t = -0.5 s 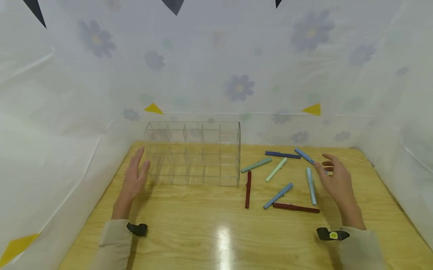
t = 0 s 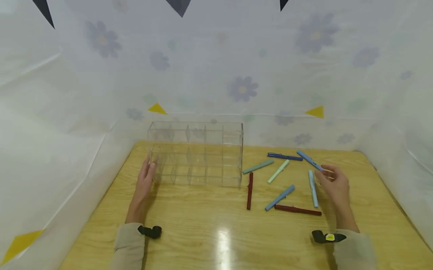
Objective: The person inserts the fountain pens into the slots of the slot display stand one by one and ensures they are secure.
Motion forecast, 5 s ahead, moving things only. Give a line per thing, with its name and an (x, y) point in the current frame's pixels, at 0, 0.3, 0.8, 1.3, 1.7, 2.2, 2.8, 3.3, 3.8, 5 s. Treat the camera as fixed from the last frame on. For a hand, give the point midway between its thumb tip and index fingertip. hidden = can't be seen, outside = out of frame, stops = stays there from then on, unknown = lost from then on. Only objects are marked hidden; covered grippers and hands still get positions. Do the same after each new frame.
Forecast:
light blue fountain pen: (313, 188) (313, 188) (313, 189) (315, 186) (318, 181) (316, 182) (308, 175) (302, 174) (295, 167) (258, 147)
right hand: (321, 168) (316, 172) (314, 177) (315, 176) (321, 171) (320, 167) (315, 160) (312, 157) (305, 150) (270, 132)

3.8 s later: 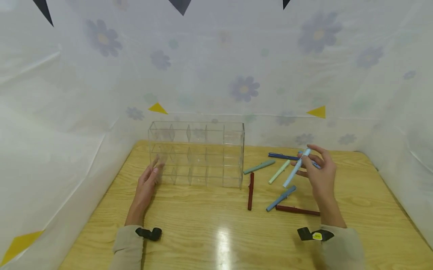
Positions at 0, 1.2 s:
light blue fountain pen: (297, 167) (259, 147)
right hand: (307, 150) (272, 132)

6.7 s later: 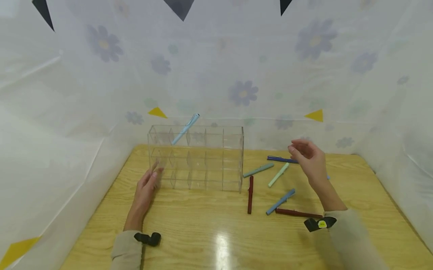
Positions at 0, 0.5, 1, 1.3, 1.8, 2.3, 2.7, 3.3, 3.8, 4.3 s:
medium blue fountain pen: hidden (311, 164) (311, 164) (311, 164) (310, 164) (312, 161) (314, 160) (312, 161) (299, 159) (290, 153)
right hand: (293, 146) (309, 148) (312, 152) (312, 156) (309, 160) (311, 157) (314, 155) (311, 149) (302, 143) (300, 139)

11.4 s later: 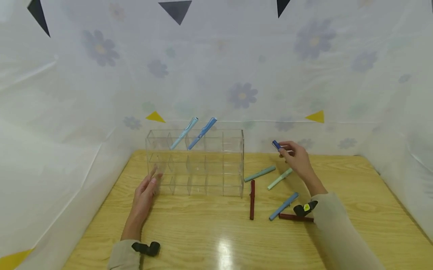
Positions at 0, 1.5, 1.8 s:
navy blue fountain pen: (283, 152) (264, 131) (253, 122)
right hand: (281, 147) (274, 114) (268, 107)

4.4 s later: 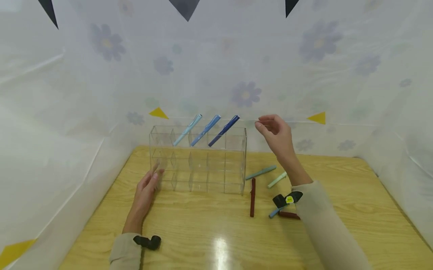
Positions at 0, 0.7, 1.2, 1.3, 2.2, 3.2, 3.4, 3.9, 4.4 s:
dark red fountain pen: (253, 197) (253, 197) (253, 197) (253, 197) (254, 196) (258, 191) (259, 189) (262, 183) (263, 176)
right hand: (260, 122) (270, 149) (267, 163) (267, 164) (255, 179) (253, 180) (256, 174) (262, 166) (267, 158)

